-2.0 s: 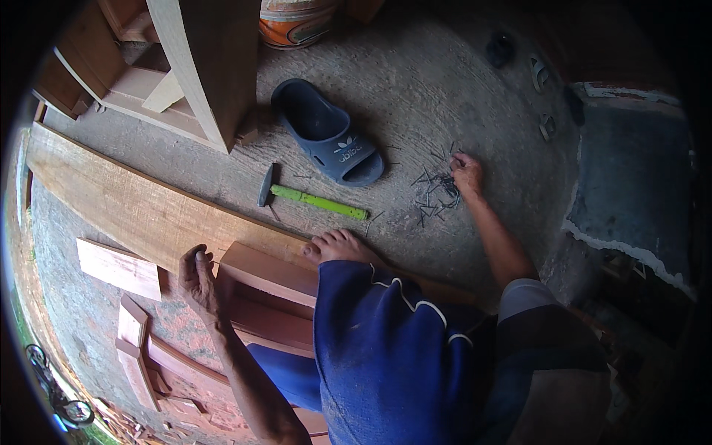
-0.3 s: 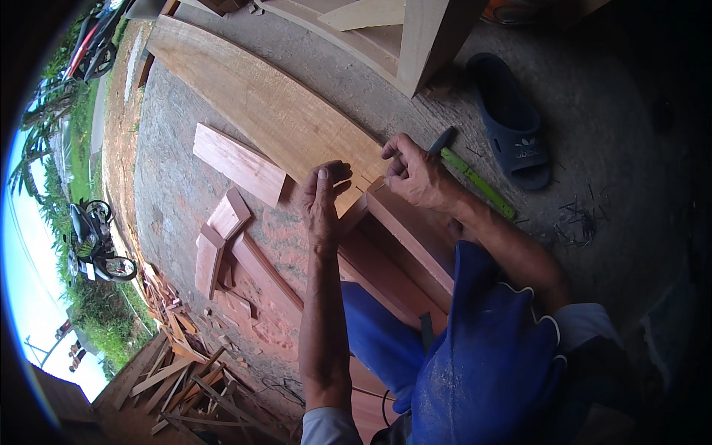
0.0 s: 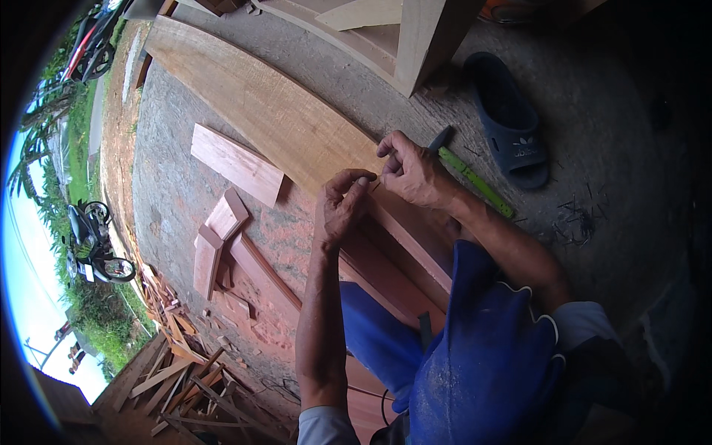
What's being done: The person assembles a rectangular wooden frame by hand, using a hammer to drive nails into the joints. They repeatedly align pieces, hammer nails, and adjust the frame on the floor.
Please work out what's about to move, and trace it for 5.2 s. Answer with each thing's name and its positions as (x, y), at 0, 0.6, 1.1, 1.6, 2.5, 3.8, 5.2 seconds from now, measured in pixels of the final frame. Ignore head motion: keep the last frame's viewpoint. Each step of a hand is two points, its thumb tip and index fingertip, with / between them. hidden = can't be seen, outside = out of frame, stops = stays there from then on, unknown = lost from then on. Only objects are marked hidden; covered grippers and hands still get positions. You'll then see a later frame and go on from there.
hammer with green handle: (467, 174) (458, 166) (452, 167) (444, 168) (462, 160) (439, 177) (436, 160)
left hand: (364, 180)/(370, 178) (374, 178)/(377, 181) (375, 179)/(378, 182) (375, 179)/(377, 180) (344, 221)/(334, 215) (339, 218)/(333, 218) (342, 218)/(329, 213)
right hand: (385, 174)/(383, 154) (456, 180)/(455, 157) (453, 195)/(447, 185) (458, 196)/(450, 163) (472, 185)/(467, 153) (446, 206)/(444, 170) (448, 179)/(438, 149)

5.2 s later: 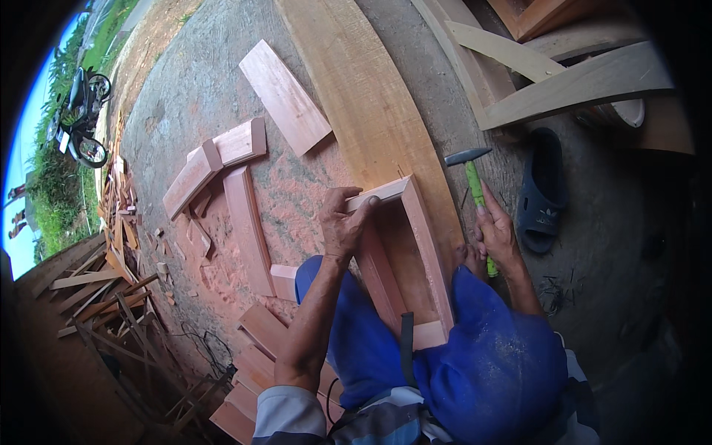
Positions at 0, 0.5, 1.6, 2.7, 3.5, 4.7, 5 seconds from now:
hammer with green handle: (476, 191) (491, 198) (418, 111) (415, 85) (443, 146) (461, 162) (461, 162)
left hand: (370, 200)/(357, 189) (364, 215)/(356, 198) (372, 224)/(370, 196) (373, 224)/(370, 198) (374, 217)/(362, 186) (446, 267)/(425, 255) (390, 242)/(353, 211)
right hand: (479, 211)/(480, 183) (482, 225)/(489, 197) (426, 104)/(409, 95) (441, 151)/(417, 137) (455, 187)/(460, 157) (449, 226)/(444, 210) (445, 221)/(439, 203)

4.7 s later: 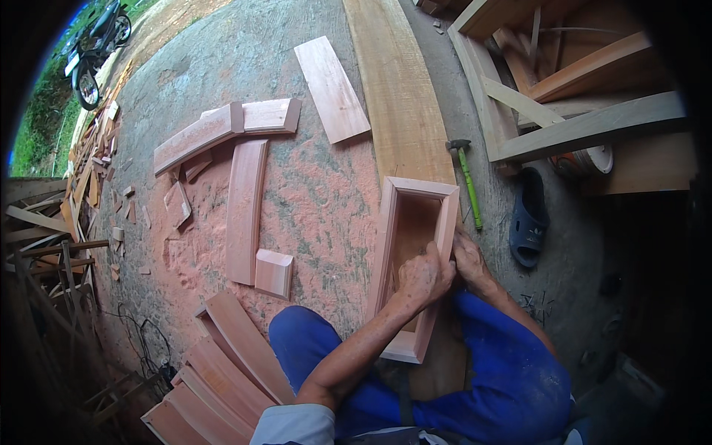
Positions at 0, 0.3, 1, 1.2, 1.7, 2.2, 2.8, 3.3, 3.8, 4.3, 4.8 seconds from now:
hammer with green handle: (468, 181) (468, 181) (468, 181) (468, 181) (468, 181) (468, 181) (468, 181) (477, 204) (487, 235) (497, 276) (523, 264)
rectangular wooden frame: (412, 267) (413, 267) (406, 259) (388, 235) (379, 227) (378, 245) (391, 247) (382, 249) (392, 249) (389, 242) (387, 227)
left hand: (450, 265)/(428, 256) (407, 233)/(378, 199) (408, 214)/(385, 190) (404, 205)/(375, 165) (417, 223)/(412, 169) (424, 264)/(448, 216) (420, 244)/(437, 191) (406, 240)/(428, 189) (410, 243)/(432, 194) (406, 240)/(429, 191) (410, 208)/(422, 152)
right hand: (450, 235)/(443, 224) (455, 223)/(444, 214) (436, 228)/(439, 212) (415, 227)/(420, 216) (440, 245)/(443, 251) (468, 253)/(458, 235) (488, 203)/(491, 190) (489, 211)/(489, 205) (511, 279)/(507, 256) (500, 280)/(499, 254) (507, 263)/(518, 239)

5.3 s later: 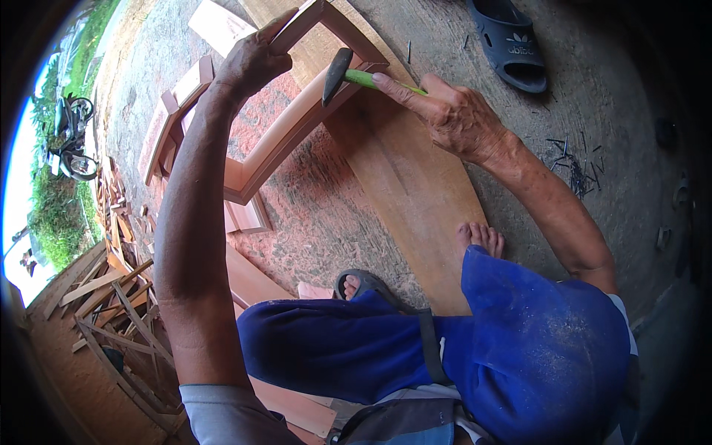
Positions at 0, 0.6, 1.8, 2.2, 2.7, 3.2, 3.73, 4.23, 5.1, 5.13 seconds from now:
hammer with green handle: (373, 81) (379, 76) (359, 118) (378, 98) (397, 77) (421, 50) (496, 94) (497, 97) (436, 95) (430, 96)
rectangular wooden frame: (278, 100) (292, 103) (289, 99) (296, 92) (312, 113) (317, 123) (310, 115) (293, 110) (318, 127) (315, 126)
left hand: (281, 57)/(292, 13) (343, 46)/outside (342, 14)/outside (348, 11)/outside (359, 70)/(319, 4) (366, 79)/(340, 20) (338, 60)/(321, 6) (303, 48)/(300, 2) (349, 87)/(364, 23) (347, 87)/(363, 23)
right hand: (424, 102)/(373, 79) (426, 89)/(372, 77) (413, 104)/(353, 99) (427, 112)/(370, 98) (458, 31)/outside (481, 83)/(429, 34) (491, 104)/(489, 73) (494, 110)/(493, 84) (464, 104)/(425, 96) (463, 98)/(423, 89)

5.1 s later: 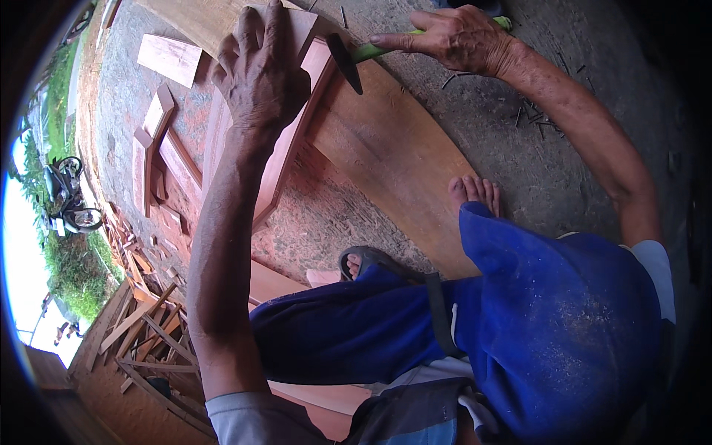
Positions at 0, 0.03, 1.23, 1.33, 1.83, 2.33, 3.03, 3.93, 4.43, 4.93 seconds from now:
hammer with green handle: (378, 48) (373, 51) (413, 124) (413, 124) (413, 124) (413, 124) (413, 124) (413, 124) (402, 115) (391, 34)
rectangular wooden frame: (267, 117) (264, 117) (258, 106) (254, 89) (245, 95) (273, 107) (245, 121) (246, 122) (246, 129) (245, 129)
small metal nail: hidden hidden hidden hidden hidden hidden (521, 85) (387, 5) hidden hidden
left hand: (288, 69)/(278, 4) (287, 69)/(277, 4) (264, 27)/(270, 2) (262, 23)/outside (252, 26)/outside (308, 47)/(311, 15) (295, 30)/(285, 18) (304, 30)/(301, 27) (320, 28)/(312, 20) (326, 28)/(319, 19)
right hand: (415, 49)/(367, 53) (414, 44)/(364, 46) (553, 99)/(553, 88) (558, 100)/(560, 93) (550, 125)/(556, 120) (561, 120)/(561, 114) (529, 90)/(526, 85) (391, 14)/(382, 1) (422, 129)/(415, 109) (439, 61)/(400, 11)

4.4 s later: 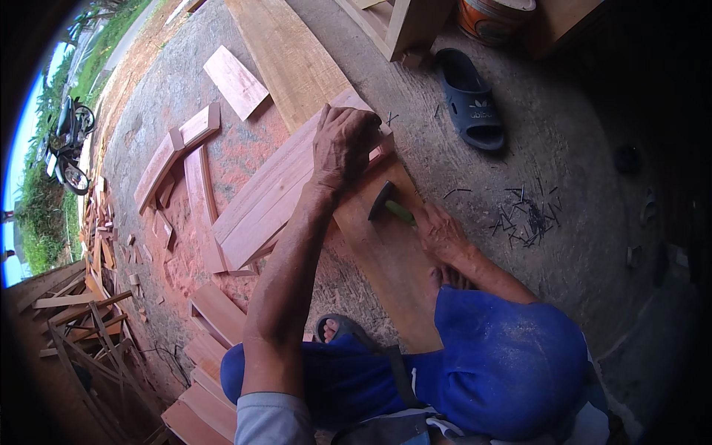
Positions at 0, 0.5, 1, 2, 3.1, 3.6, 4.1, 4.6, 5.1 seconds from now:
hammer with green handle: (405, 215) (431, 154) (410, 128) (402, 130) (385, 117) (425, 124) (372, 130) (378, 109) (429, 96)
rectangular wooden frame: (295, 184) (291, 183) (293, 185) (298, 180) (276, 187) (274, 190) (272, 182) (272, 186) (279, 193)
left hand: (378, 130)/(375, 122) (381, 131)/(379, 122) (384, 134)/(381, 124) (379, 157)/(336, 88) (367, 139)/(303, 102) (358, 152)/(303, 117) (361, 128)/(301, 94) (357, 159)/(309, 109) (343, 151)/(297, 111)
right hand: (417, 230)/(416, 212) (452, 179)/(440, 141) (451, 165)/(416, 123) (381, 145)/(380, 136) (425, 157)/(394, 110) (411, 175)/(388, 113) (417, 159)/(383, 121) (412, 153)/(385, 107) (407, 159)/(389, 101)

